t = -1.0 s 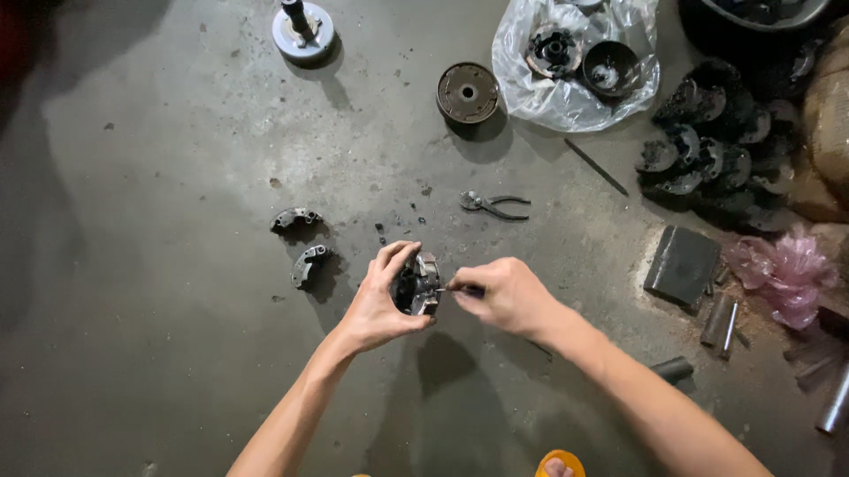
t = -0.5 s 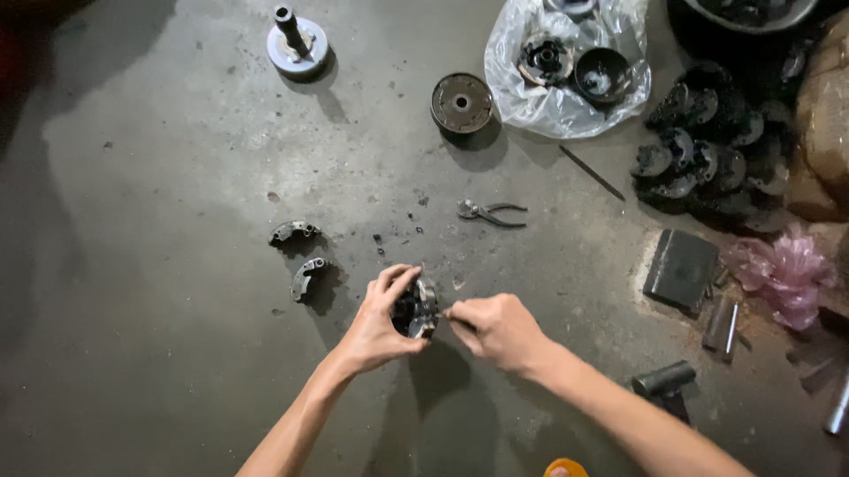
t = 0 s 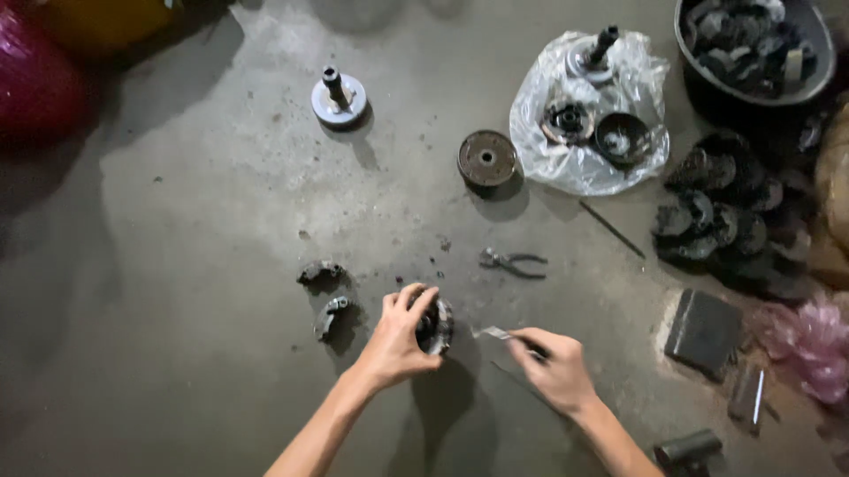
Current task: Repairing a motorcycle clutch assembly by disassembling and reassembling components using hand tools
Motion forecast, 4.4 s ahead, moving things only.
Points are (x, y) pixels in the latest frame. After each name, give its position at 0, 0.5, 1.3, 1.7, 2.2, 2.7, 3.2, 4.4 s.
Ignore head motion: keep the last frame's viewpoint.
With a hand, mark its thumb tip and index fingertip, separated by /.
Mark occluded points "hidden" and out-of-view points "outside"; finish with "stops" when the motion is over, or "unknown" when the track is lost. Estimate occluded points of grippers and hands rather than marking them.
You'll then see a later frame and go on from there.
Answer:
round metal clutch assembly: (431, 325) (374, 142) (364, 148) stops
black-handled tool with metal shaft: (525, 346) (559, 335) (593, 317) (593, 317) (592, 322) (608, 260) (626, 292) (688, 323)
metal pliers: (511, 264) (511, 264) (511, 264) (511, 264) (520, 284) (539, 321) (607, 303) (607, 303)
thin metal pick: (512, 376) (512, 376) (517, 378) (544, 344) (578, 303) hidden hidden hidden
curved clutch shoe: (320, 272) (320, 272) (320, 272) (320, 272) (320, 272) (320, 272) (320, 272) (335, 294)
curved clutch shoe: (330, 315) (330, 315) (330, 315) (330, 315) (330, 315) (330, 315) (330, 315) (587, 326)
left hand: (431, 356)/(435, 288) (391, 181)/(380, 130) (402, 373)/(402, 338) (438, 395)/(442, 365) (510, 302)/(517, 286) (538, 303)/(539, 301) (540, 313)/(545, 307) (327, 308)/(332, 283)
right hand: (516, 348)/(514, 335) (549, 333)/(557, 315) (540, 401)/(549, 394) (534, 396)/(542, 389) (584, 337)/(603, 313) (599, 265)/(617, 265) (602, 296)/(637, 281) (607, 339)/(599, 330)

